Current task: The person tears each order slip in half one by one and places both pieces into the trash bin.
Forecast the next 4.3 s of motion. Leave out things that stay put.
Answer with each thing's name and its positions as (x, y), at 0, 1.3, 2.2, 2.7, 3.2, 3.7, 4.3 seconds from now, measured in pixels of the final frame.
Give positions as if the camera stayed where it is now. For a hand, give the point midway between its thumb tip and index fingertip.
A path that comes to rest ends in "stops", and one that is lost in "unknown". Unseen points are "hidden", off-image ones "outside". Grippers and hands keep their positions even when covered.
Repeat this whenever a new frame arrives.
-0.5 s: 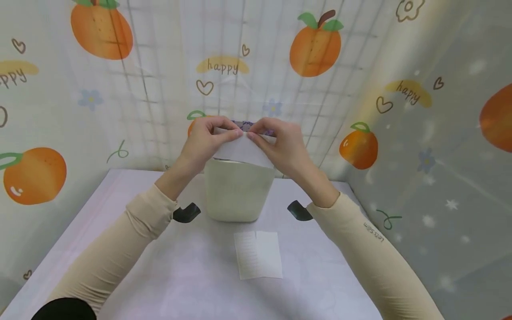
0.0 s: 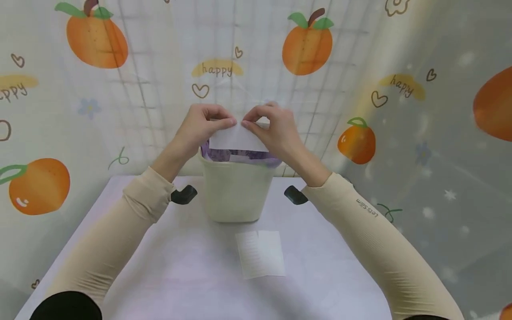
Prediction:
plain white order slip: (238, 137) (242, 132) (250, 121) (253, 118) (258, 126) (257, 142) hidden
left hand: (252, 124) (259, 119) (250, 129) (251, 130) (248, 132) stops
right hand: (260, 125) (263, 119) (270, 104) (270, 101) (273, 112) (270, 127) (282, 120)

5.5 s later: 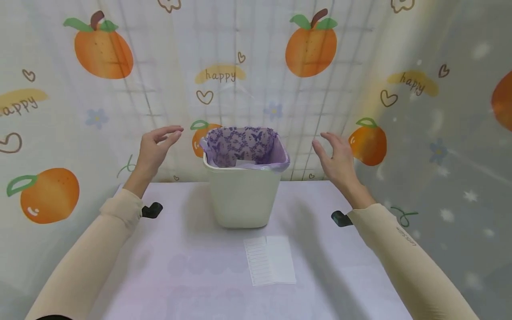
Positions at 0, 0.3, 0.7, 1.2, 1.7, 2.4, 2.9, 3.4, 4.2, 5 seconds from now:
left hand: (201, 133) (194, 139) (190, 152) (186, 165) (187, 181) (195, 198) (195, 206) (195, 206) (211, 214) (221, 220)
right hand: (330, 140) (336, 149) (338, 163) (335, 179) (334, 189) (329, 203) (325, 209) (322, 210) (304, 216) (287, 230)

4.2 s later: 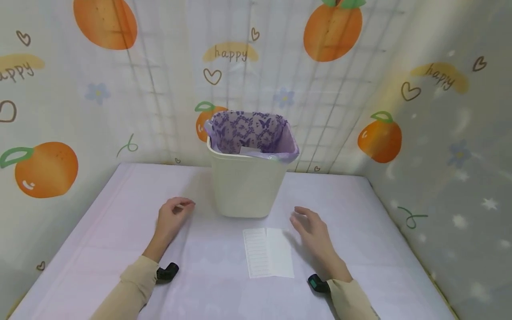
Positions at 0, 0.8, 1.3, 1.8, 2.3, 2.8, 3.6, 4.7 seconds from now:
lined white order slip: (256, 252) (256, 252) (256, 252) (256, 252) (256, 252) (256, 252) (255, 245) (261, 237)
left hand: (212, 202) (221, 210) (237, 218) (252, 223) (272, 230) stops
right hand: (308, 211) (290, 225) (287, 230) (284, 232) (285, 233) (284, 235) (284, 235) (287, 229)

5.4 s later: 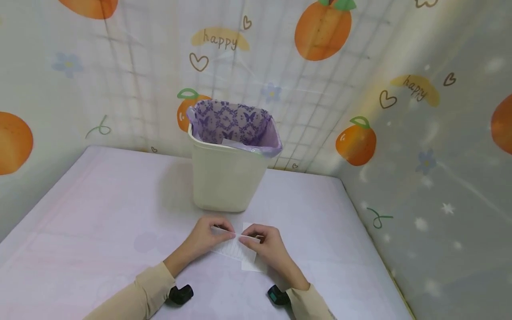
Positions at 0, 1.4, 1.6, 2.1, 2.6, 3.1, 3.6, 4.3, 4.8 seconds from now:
lined white order slip: (236, 246) (236, 252) (236, 249) (235, 252) (235, 247) (238, 239) (239, 226) (239, 198) (238, 181)
left hand: (252, 232) (254, 234) (253, 233) (254, 234) (254, 230) (255, 222) (259, 209) (256, 184) (256, 168)
right hand: (257, 234) (257, 237) (257, 235) (258, 236) (258, 233) (260, 225) (263, 213) (266, 187) (266, 172)

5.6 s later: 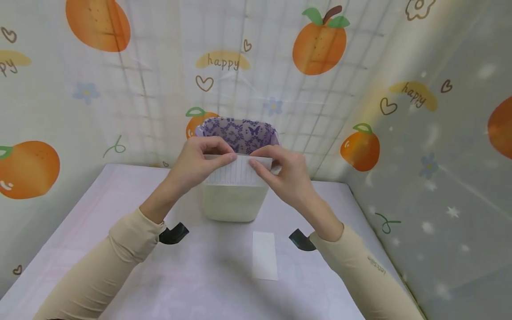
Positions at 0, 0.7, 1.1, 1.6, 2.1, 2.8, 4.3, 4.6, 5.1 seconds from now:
lined white order slip: (238, 171) (240, 161) (240, 153) (241, 142) (242, 135) (242, 137) (260, 122) (257, 125) hidden
left hand: (251, 158) (254, 147) (253, 139) (254, 129) (256, 124) (258, 125) (245, 126) (241, 125) (230, 122)
right hand: (267, 161) (263, 150) (264, 141) (263, 132) (263, 125) (265, 127) (275, 109) (272, 114) (278, 130)

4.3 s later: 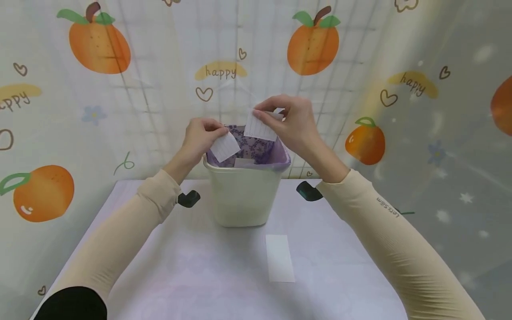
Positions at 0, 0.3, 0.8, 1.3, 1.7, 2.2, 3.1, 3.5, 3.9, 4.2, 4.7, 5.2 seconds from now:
left hand: (245, 132) (241, 131) (231, 129) (219, 127) (208, 125) (199, 138) (193, 162) (197, 174) (197, 187) (197, 193) (196, 200) (198, 203)
right hand: (271, 113) (269, 118) (278, 132) (293, 132) (303, 136) (317, 145) (329, 167) (331, 177) (329, 192) (328, 199) (330, 207) (328, 209)

